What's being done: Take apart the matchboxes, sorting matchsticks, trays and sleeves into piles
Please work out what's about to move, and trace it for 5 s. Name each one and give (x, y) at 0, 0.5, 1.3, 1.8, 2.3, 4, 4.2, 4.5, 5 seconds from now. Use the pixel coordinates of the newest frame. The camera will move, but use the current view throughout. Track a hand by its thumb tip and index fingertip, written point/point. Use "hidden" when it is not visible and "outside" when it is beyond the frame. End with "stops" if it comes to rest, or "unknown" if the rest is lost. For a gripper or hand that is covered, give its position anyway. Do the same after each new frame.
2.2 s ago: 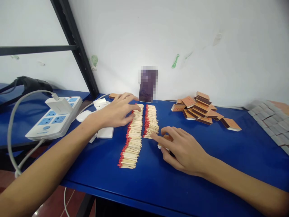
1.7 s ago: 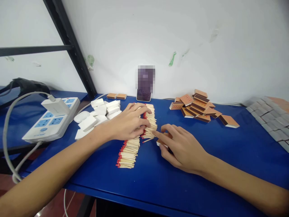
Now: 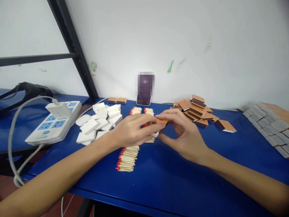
orange matchbox sleeve: (161, 124) (158, 104) (154, 113) (159, 117) (163, 115) hidden hidden hidden hidden
white matchbox tray: (153, 121) (149, 101) (146, 112) (148, 116) (149, 117) hidden hidden hidden hidden
left hand: (153, 130)/(165, 127) (155, 105)/(154, 97) (148, 115)/(151, 109) (148, 119)/(152, 113) (146, 119)/(151, 113) (129, 104)/(129, 97) (140, 113)/(145, 107) (140, 117)/(148, 110) (141, 118)/(149, 110)
right hand: (159, 132)/(155, 118) (157, 111)/(152, 102) (153, 118)/(151, 111) (158, 122)/(156, 116) (163, 120)/(162, 115) unknown

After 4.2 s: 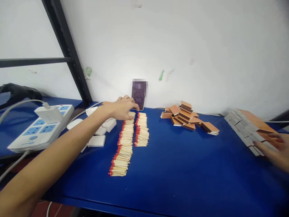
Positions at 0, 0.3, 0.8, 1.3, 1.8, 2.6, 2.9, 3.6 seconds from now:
orange matchbox sleeve: hidden hidden (228, 131) (177, 132) (157, 115) (145, 109) (145, 114) (150, 117)
white matchbox tray: hidden hidden (224, 132) (174, 135) (154, 119) (141, 109) (140, 114) (142, 117)
left hand: (134, 118)/(138, 112) (134, 122)/(141, 114) (134, 123)/(142, 114) (134, 121)/(142, 114) (146, 121)/(145, 117) (140, 110)/(144, 109) (141, 114)/(143, 113) (139, 117)/(141, 115)

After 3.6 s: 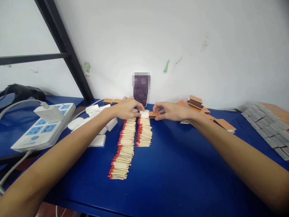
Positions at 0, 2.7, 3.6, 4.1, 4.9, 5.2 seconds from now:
orange matchbox sleeve: hidden outside (183, 133) (171, 117) (155, 126) (151, 135)
white matchbox tray: hidden hidden (179, 139) hidden hidden (141, 133)
orange matchbox with white tray: hidden hidden (187, 142) (179, 140) stops
left hand: (141, 115)/(144, 113) (112, 98)/(109, 90) (135, 108)/(136, 101) (158, 119)/(160, 113) (154, 128)/(154, 117) (144, 139)/(146, 128)
right hand: (155, 118)/(155, 114) (286, 142)/outside (179, 139)/(179, 131) (169, 124)/(166, 106) (159, 131)/(161, 127) (155, 143)/(151, 128)

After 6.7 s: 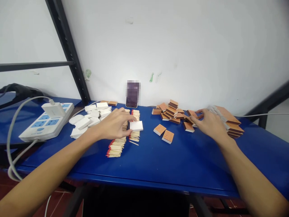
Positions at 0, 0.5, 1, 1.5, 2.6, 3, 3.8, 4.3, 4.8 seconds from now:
white matchbox tray: (136, 125) (107, 103) (89, 143) (97, 132) hidden hidden hidden hidden hidden
orange matchbox sleeve: (168, 136) (168, 136) (169, 136) (166, 130) (151, 125) (147, 130) (143, 128) (139, 135) (142, 136)
white matchbox tray: (167, 141) hidden hidden hidden (147, 128) (144, 133) (137, 130) (132, 133) (133, 135)
left hand: (132, 130)/(135, 123) (102, 102)/(107, 100) (88, 148)/(90, 137) (98, 132)/(99, 129) (132, 140)/(148, 118) (139, 137)/(146, 118) (138, 132)/(139, 129) (131, 139)/(130, 131) (130, 140)/(129, 132)
right hand: (189, 115)/(194, 115) (162, 141)/(161, 127) (164, 138)/(157, 127) (162, 134)/(159, 120) (144, 129)/(147, 119) (148, 126)/(147, 126) (145, 131)/(148, 128) (143, 140)/(137, 132) (146, 141)/(139, 134)

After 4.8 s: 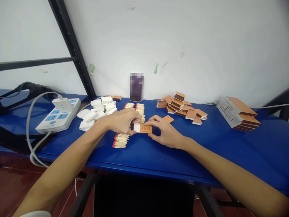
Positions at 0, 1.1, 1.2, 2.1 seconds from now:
orange matchbox sleeve: (146, 128) (179, 112) hidden hidden
white matchbox tray: (137, 127) (139, 125) (140, 125) (105, 95)
orange matchbox with white tray: (168, 119) (168, 119) (169, 119) (157, 137)
left hand: (134, 132)/(132, 124) (134, 131)/(132, 124) (134, 131)/(132, 124) (102, 98)/(105, 92)
right hand: (149, 134)/(142, 127) (176, 113)/(171, 109) (170, 122)/(163, 118) (158, 141)/(151, 136)

